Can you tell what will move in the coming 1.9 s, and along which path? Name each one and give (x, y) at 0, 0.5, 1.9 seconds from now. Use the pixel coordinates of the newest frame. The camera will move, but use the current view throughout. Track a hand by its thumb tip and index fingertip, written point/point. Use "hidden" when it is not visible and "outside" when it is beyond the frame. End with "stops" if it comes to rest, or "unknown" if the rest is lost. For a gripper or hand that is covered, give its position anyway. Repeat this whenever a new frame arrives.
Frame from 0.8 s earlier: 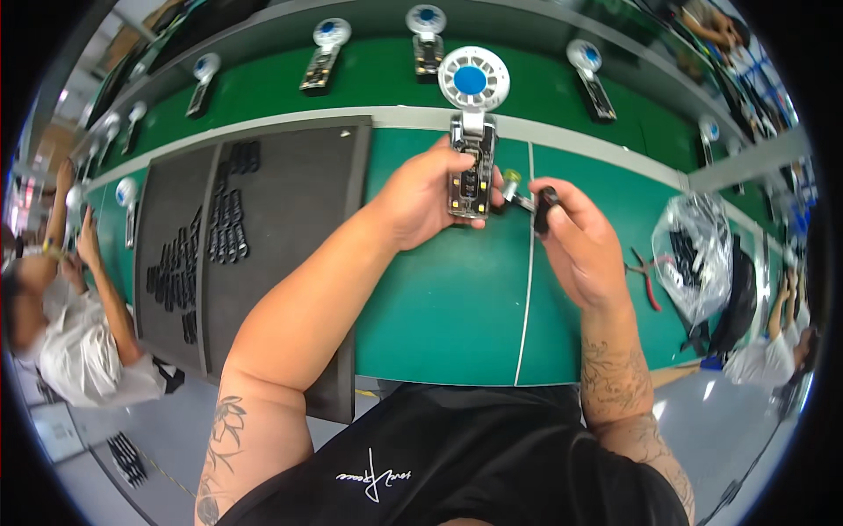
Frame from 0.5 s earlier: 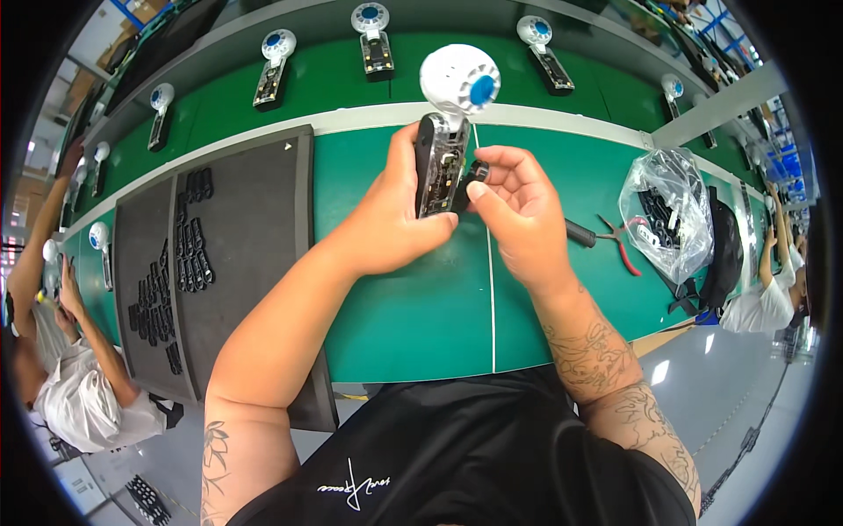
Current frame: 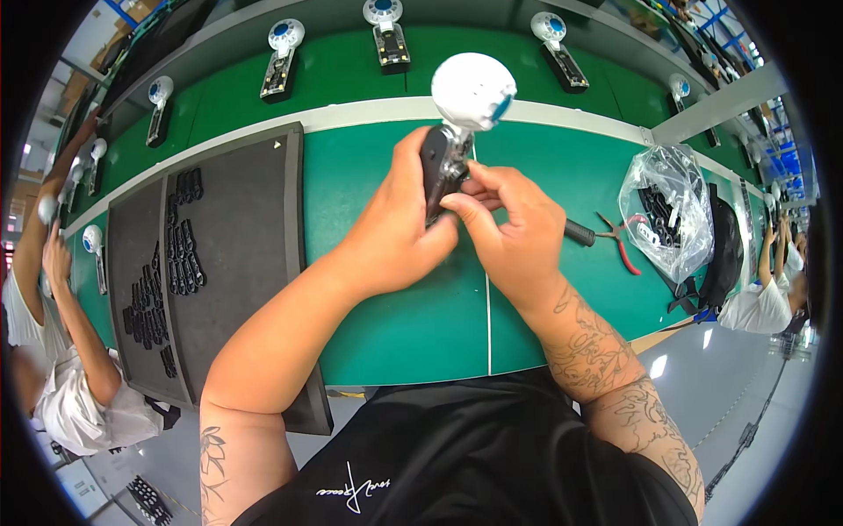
handheld fan with white and blue head: (454, 142) (425, 116) (354, 112)
small mallet with black handle: (574, 233) (574, 233) (472, 156)
left hand: (439, 217)/(438, 137) (432, 198)/(431, 135) (372, 176)/(363, 113)
right hand: (464, 202)/(468, 170) (479, 185)/(474, 152) (483, 190)/(479, 170)

